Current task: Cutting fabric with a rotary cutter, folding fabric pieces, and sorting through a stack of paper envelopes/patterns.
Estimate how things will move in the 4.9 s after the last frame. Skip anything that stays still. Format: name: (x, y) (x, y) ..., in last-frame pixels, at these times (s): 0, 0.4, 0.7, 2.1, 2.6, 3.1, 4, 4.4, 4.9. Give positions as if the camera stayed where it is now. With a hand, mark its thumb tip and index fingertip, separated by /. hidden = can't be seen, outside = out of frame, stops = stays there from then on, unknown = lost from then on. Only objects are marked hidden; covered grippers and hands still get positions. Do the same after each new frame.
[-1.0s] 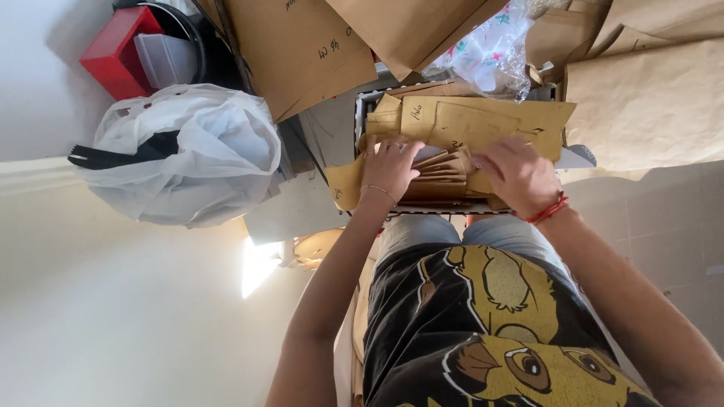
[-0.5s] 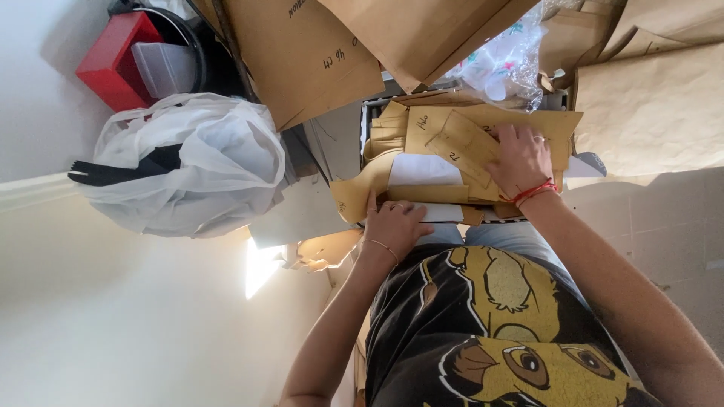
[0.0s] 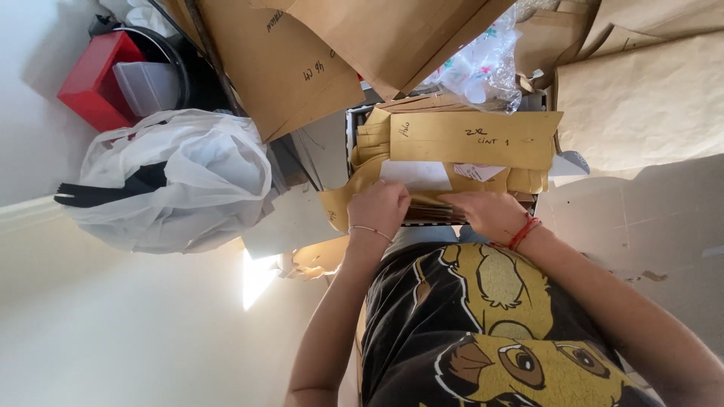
angular tan pattern piece marked T2: (460, 161) (469, 166) (464, 145) (463, 146) (463, 146) (463, 146) (439, 166) (425, 178) hidden
folded V-shaped tan pattern piece: hidden hidden hidden (441, 180) (448, 196) (440, 200) hidden hidden hidden
left hand: (407, 201)/(401, 204) (419, 224)/(407, 225) (414, 238)/(409, 219) (441, 193)/(432, 183) (409, 186)/(404, 185) (433, 196)/(432, 186) (445, 243)/(431, 213) (434, 233)/(425, 214) (408, 167)/(392, 118)
right hand: (470, 211)/(444, 195) (487, 180)/(492, 163) (468, 177)/(461, 180) (451, 212)/(453, 166) (487, 203)/(488, 145) (436, 211)/(431, 175) (464, 178)/(466, 142) (431, 195)/(429, 168) (446, 212)/(416, 202)

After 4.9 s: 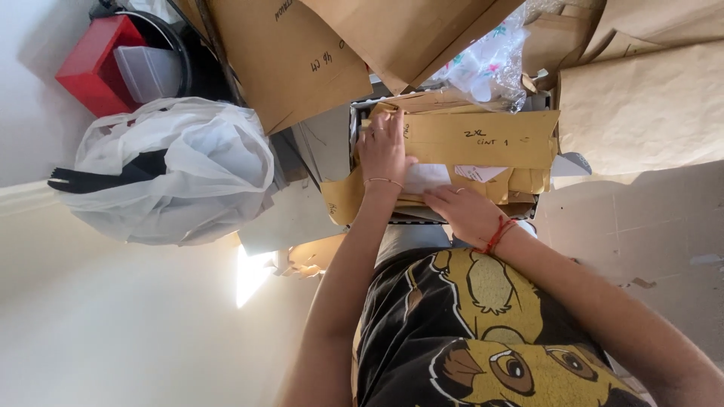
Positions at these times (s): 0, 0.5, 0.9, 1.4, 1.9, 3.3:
long tan pattern strip marked 2XL: (475, 138) (489, 142) (474, 161) (466, 166) (464, 189) (443, 200)
curved tan pattern piece: (346, 194) (346, 200) (339, 205) (341, 211) (345, 213) (337, 217)
white paper piece: (425, 177) (433, 176) (439, 175) (447, 174) hidden hidden
left hand: (413, 162)/(398, 111) (411, 203)/(411, 137) (414, 205)/(403, 142) (414, 214)/(418, 177) (410, 223)/(414, 225) (414, 233)/(405, 221)
right hand: (450, 207)/(421, 196) (507, 164)/(507, 124) (500, 177)/(495, 149) (477, 207)/(473, 206) (479, 192)/(480, 166) (497, 179)/(499, 190)

